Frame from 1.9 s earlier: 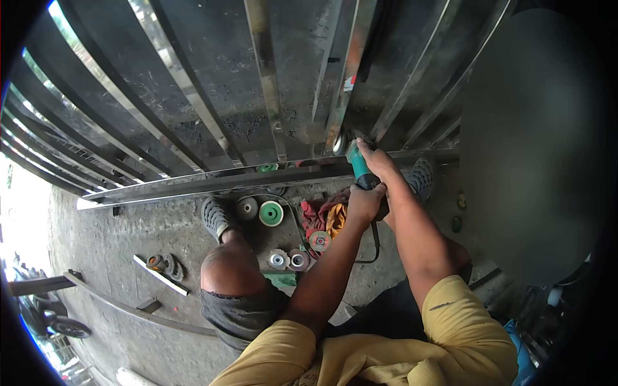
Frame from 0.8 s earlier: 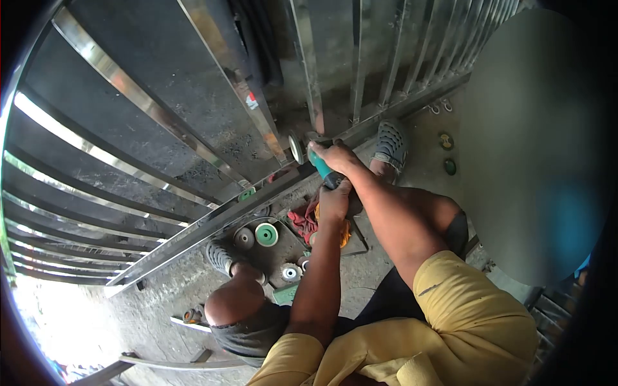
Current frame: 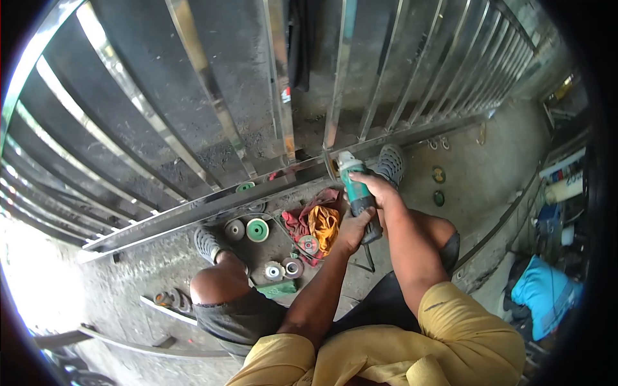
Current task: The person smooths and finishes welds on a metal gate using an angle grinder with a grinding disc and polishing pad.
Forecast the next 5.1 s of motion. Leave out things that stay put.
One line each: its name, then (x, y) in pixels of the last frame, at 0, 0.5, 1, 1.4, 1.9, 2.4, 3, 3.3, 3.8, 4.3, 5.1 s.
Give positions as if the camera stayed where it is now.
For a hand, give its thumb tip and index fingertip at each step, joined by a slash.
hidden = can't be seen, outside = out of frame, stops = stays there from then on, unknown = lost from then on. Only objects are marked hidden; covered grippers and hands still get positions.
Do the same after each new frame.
teal angle grinder with orange pad: (354, 185) (333, 169) (327, 167) (330, 168) (334, 169) (324, 164) (321, 166) (319, 171) (305, 176) (312, 175) (289, 230)
left hand: (372, 207)/(367, 206) (356, 188)/(339, 182) (342, 180)/(329, 176) (345, 180)/(336, 180) (354, 183)/(347, 184) (343, 171)/(340, 169) (340, 177)/(336, 172) (343, 183)/(335, 179) (334, 181)/(317, 183) (341, 181)/(324, 183) (311, 256)/(285, 242)
right hand: (350, 173)/(347, 177) (318, 162)/(348, 144) (311, 158)/(340, 139) (314, 160)/(344, 143) (315, 166)/(346, 143) (308, 163)/(328, 134) (307, 166)/(326, 138) (306, 173)/(326, 144) (293, 179)/(310, 146) (298, 179)/(313, 143) (278, 224)/(283, 212)

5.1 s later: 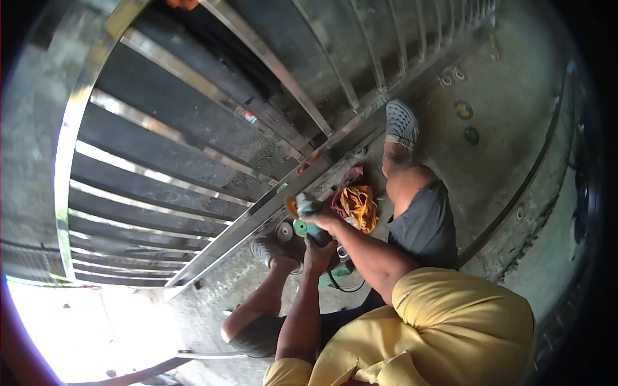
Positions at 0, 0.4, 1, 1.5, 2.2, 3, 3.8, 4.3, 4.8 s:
teal angle grinder with orange pad: (312, 222) (302, 224) (337, 244) (354, 269) (350, 267) (321, 164) (334, 151) (329, 157) (335, 151)
left hand: (335, 241)/(313, 233) (322, 244)/(314, 238) (242, 286)/(228, 271) (291, 311)/(290, 312) (288, 309)/(287, 309) (319, 210)/(304, 167) (326, 185)/(320, 147) (324, 191)/(315, 153) (331, 184)/(322, 147)
right hand: (300, 219)/(305, 207) (295, 229)/(303, 205) (344, 259)/(334, 223) (358, 282)/(351, 254) (351, 279)/(352, 250) (322, 161)/(324, 165) (332, 144)/(337, 155) (326, 151)/(329, 162) (335, 145)/(336, 155)

